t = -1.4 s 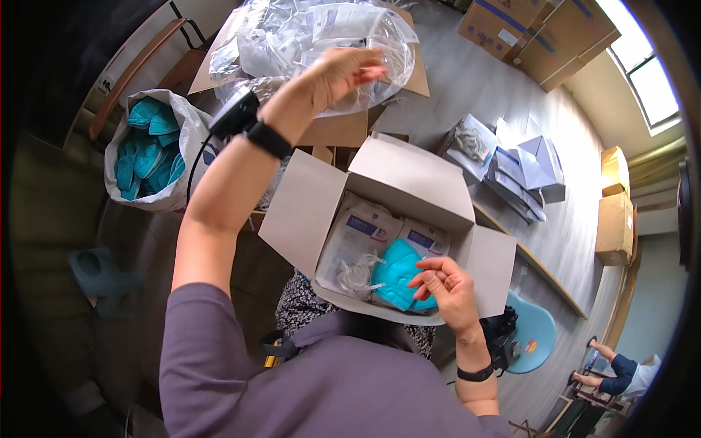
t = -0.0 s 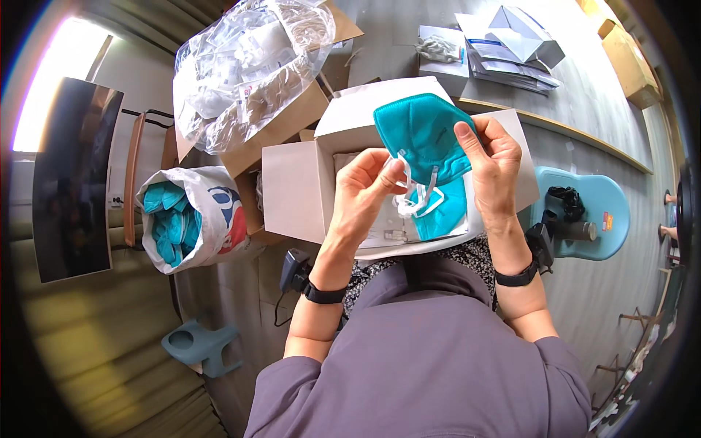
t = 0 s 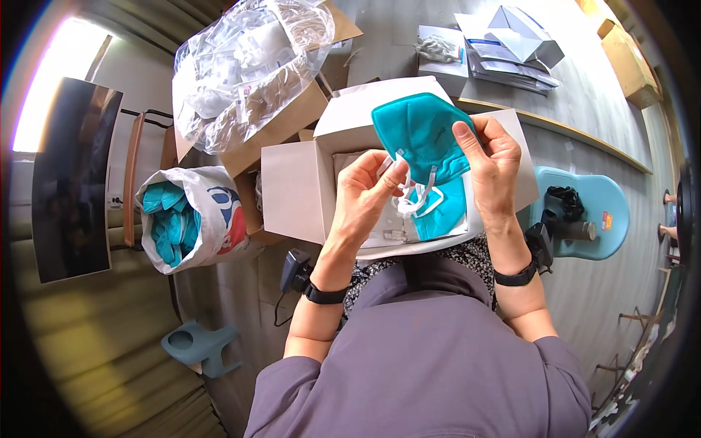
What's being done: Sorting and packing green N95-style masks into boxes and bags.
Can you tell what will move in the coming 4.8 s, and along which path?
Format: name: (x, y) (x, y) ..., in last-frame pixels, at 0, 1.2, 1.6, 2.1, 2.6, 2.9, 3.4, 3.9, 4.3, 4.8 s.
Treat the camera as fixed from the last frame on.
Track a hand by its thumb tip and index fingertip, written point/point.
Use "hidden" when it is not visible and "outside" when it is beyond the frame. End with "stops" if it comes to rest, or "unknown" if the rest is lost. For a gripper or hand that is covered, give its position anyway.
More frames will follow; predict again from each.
teal folded mask: (421, 134) (435, 120) (437, 117) (400, 178) (403, 186) (390, 182) (432, 165) (404, 153) (410, 168) (366, 160)
left hand: (404, 163)/(403, 162) (376, 188)/(375, 202) (241, 215)/(263, 238) (386, 184)/(395, 206) (376, 172)/(398, 194) (401, 177)/(411, 200) (407, 217)/(406, 237) (399, 184)/(398, 200) (393, 176)/(398, 185) (346, 165)/(341, 168)
right hand: (452, 127)/(453, 131) (470, 109)/(470, 115) (474, 106)/(477, 112) (422, 151)/(422, 124) (399, 195)/(416, 197) (405, 174)/(436, 185) (476, 107)/(502, 139) (398, 168)/(432, 169) (391, 249)/(426, 239) (442, 177)/(435, 167)

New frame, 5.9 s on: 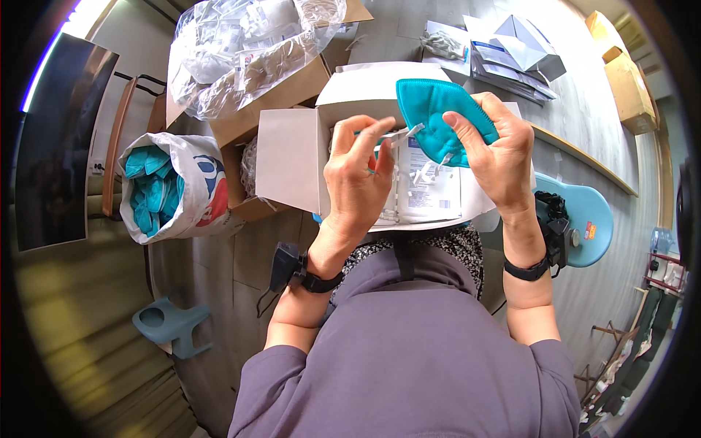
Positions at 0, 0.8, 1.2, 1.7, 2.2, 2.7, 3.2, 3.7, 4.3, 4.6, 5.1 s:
teal folded mask: (441, 120) (446, 117) (471, 101) (447, 132) (430, 153) (434, 160) (425, 137) (421, 140) (410, 150) (386, 119) (356, 148)
left hand: (389, 145)/(392, 128) (431, 170)/(424, 169) (255, 185)/(274, 198) (394, 152)/(398, 182) (417, 150)/(411, 184) (400, 172)/(389, 189) (398, 150)/(396, 151) (412, 149)/(408, 159) (398, 168)/(402, 158) (378, 147)/(382, 138) (378, 175)/(379, 165)
right hand: (450, 116)/(458, 111) (454, 105)/(463, 111) (472, 97)/(482, 105) (390, 151)/(382, 156) (444, 112)/(461, 122) (466, 90)/(480, 102) (438, 141)/(451, 152) (441, 164)/(449, 154) (486, 110)/(485, 114) (427, 168)/(433, 156) (481, 110)/(481, 108)

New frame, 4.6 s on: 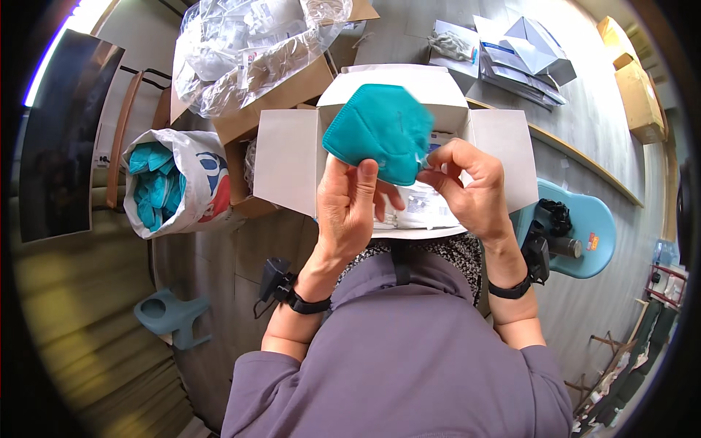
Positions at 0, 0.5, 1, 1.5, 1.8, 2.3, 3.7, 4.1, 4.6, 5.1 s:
teal folded mask: (352, 149) (352, 149) (352, 149) (352, 149) (352, 149) hidden (368, 162) (366, 143) (385, 129) (389, 159)
teal folded mask: (379, 131) (344, 163) (415, 146) (392, 128) (378, 167) (357, 130) (420, 195) stops
bunch of white elastic straps: hidden hidden hidden hidden (457, 121) hidden (445, 154) (429, 154) (391, 154) (414, 152)
left hand: (372, 159)/(377, 148) (370, 188)/(373, 176) (375, 179)/(368, 154) (384, 166)/(369, 181) (373, 187)/(357, 207) (362, 154)/(359, 165) (365, 148)/(362, 130) (353, 129)/(348, 120) (373, 133)/(368, 128) (387, 172)/(374, 165)
right hand: (424, 178)/(430, 167) (483, 119)/(483, 117) (433, 130)/(431, 133) (394, 154)/(395, 145) (474, 90)/(469, 95) (378, 177)/(383, 167) (442, 132)/(444, 135) (426, 143)/(427, 146) (381, 163)/(388, 155) (399, 153)/(401, 153)

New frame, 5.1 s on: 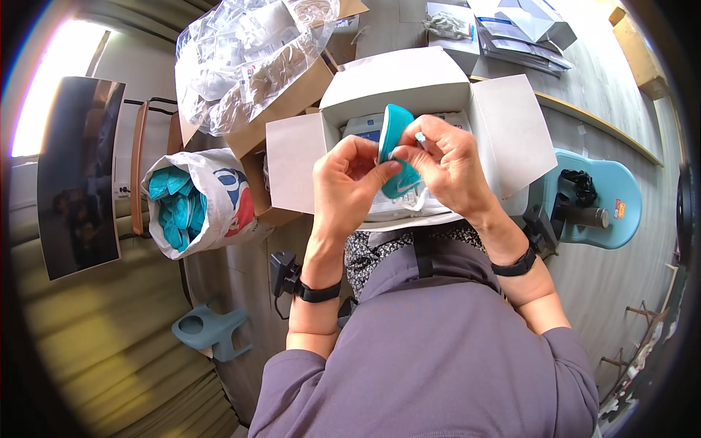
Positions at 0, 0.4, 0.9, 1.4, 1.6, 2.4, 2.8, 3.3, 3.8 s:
teal folded mask: (396, 151) (344, 138) (342, 166) (394, 161) (385, 166) (310, 137) (328, 131) (365, 167) (432, 161)
teal folded mask: (433, 184) (433, 184) (433, 184) (433, 184) (433, 184) (433, 184) (433, 184) (433, 184) (447, 150)
bunch of white elastic straps: (422, 140) (414, 127) (416, 147) (398, 198) (415, 192) (405, 148) (399, 187) (475, 121) (496, 130)
left hand: (398, 164)/(384, 159) (340, 153)/(332, 150) (362, 193)/(347, 168) (352, 190)/(341, 160) (375, 198)/(361, 179) (315, 172)/(301, 167) (340, 165)/(321, 159) (347, 193)/(341, 178) (427, 161)/(422, 128)
right hand: (408, 143)/(409, 144) (407, 139)/(406, 132) (423, 127)/(421, 127) (411, 148)/(406, 143) (405, 153)/(402, 147) (405, 118)/(407, 133) (380, 152)/(382, 167) (473, 85)/(484, 105) (515, 99)/(518, 117)

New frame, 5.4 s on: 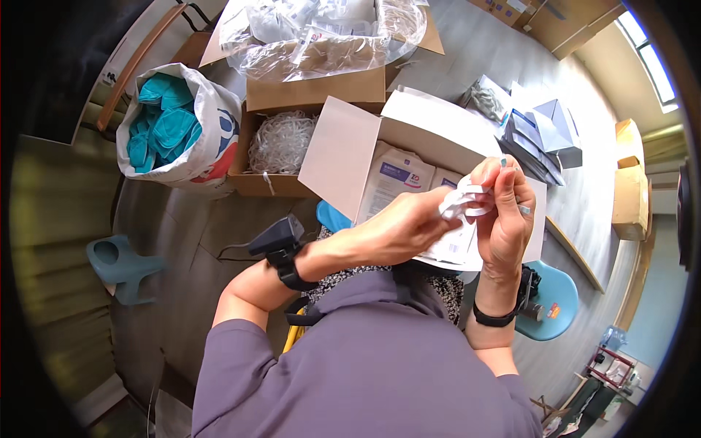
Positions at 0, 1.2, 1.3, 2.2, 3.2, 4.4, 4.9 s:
white and clear mask pouch: (392, 186) (392, 186) (392, 186) (416, 224) (454, 231) (438, 225) (435, 238)
teal folded mask: hidden hidden hidden hidden hidden (435, 224) (443, 189)
left hand: (452, 229)/(458, 190) (412, 178)/(406, 164) (399, 178)/(398, 160) (426, 238)/(428, 203) (435, 226)/(439, 215) (419, 266)/(428, 258) (401, 232)/(394, 222)
right hand: (509, 171)/(481, 182) (441, 227)/(446, 222) (437, 232)/(442, 227) (436, 233)/(440, 226) (450, 228)/(458, 220) (492, 175)/(496, 180) (505, 179)/(507, 181)

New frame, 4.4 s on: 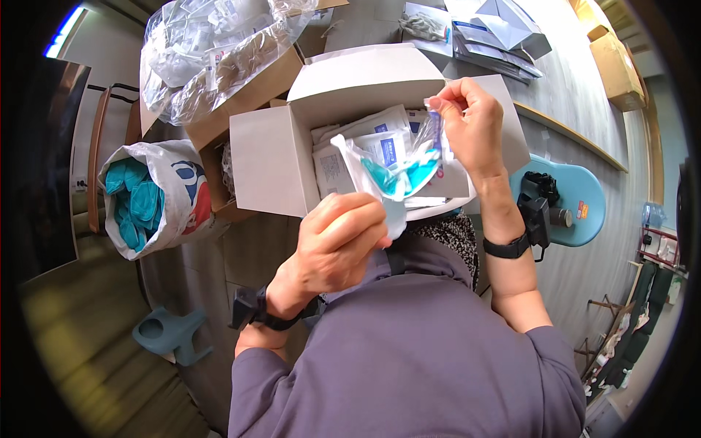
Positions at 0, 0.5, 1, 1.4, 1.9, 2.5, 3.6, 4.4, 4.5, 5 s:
white and clear mask pouch: (392, 181) (399, 194) (382, 197) (385, 194) (416, 188) (468, 208) (470, 216) (472, 255) (472, 255) (471, 275)
teal folded mask: (399, 177) (395, 137) (355, 125) (325, 117) stops
white and clear mask pouch: (378, 140) (378, 140) (378, 140) (395, 136) (420, 139) (396, 150) (384, 165) (428, 308) (430, 308) (436, 218)
teal folded mask: hidden hidden hidden hidden hidden (382, 141) (345, 92) (355, 194) stops
white and clear mask pouch: hidden hidden hidden hidden hidden hidden hidden (393, 148) (392, 151) (428, 153)
left hand: (382, 235)/(383, 225) (357, 205)/(345, 198) (402, 140)/(401, 125) (381, 150)/(376, 139) (405, 135)/(399, 127) (438, 203)/(435, 196) (300, 71)/(299, 69) (366, 137)/(366, 125) (368, 140)/(369, 128) (404, 152)/(400, 139)
right hand: (435, 99)/(441, 103) (450, 97)/(454, 98) (422, 204)/(430, 197) (412, 247)/(416, 223) (428, 125)/(438, 106) (448, 82)/(453, 94) (511, 125)/(518, 143) (493, 250)/(528, 225) (488, 246)/(519, 221) (446, 163)/(459, 133)

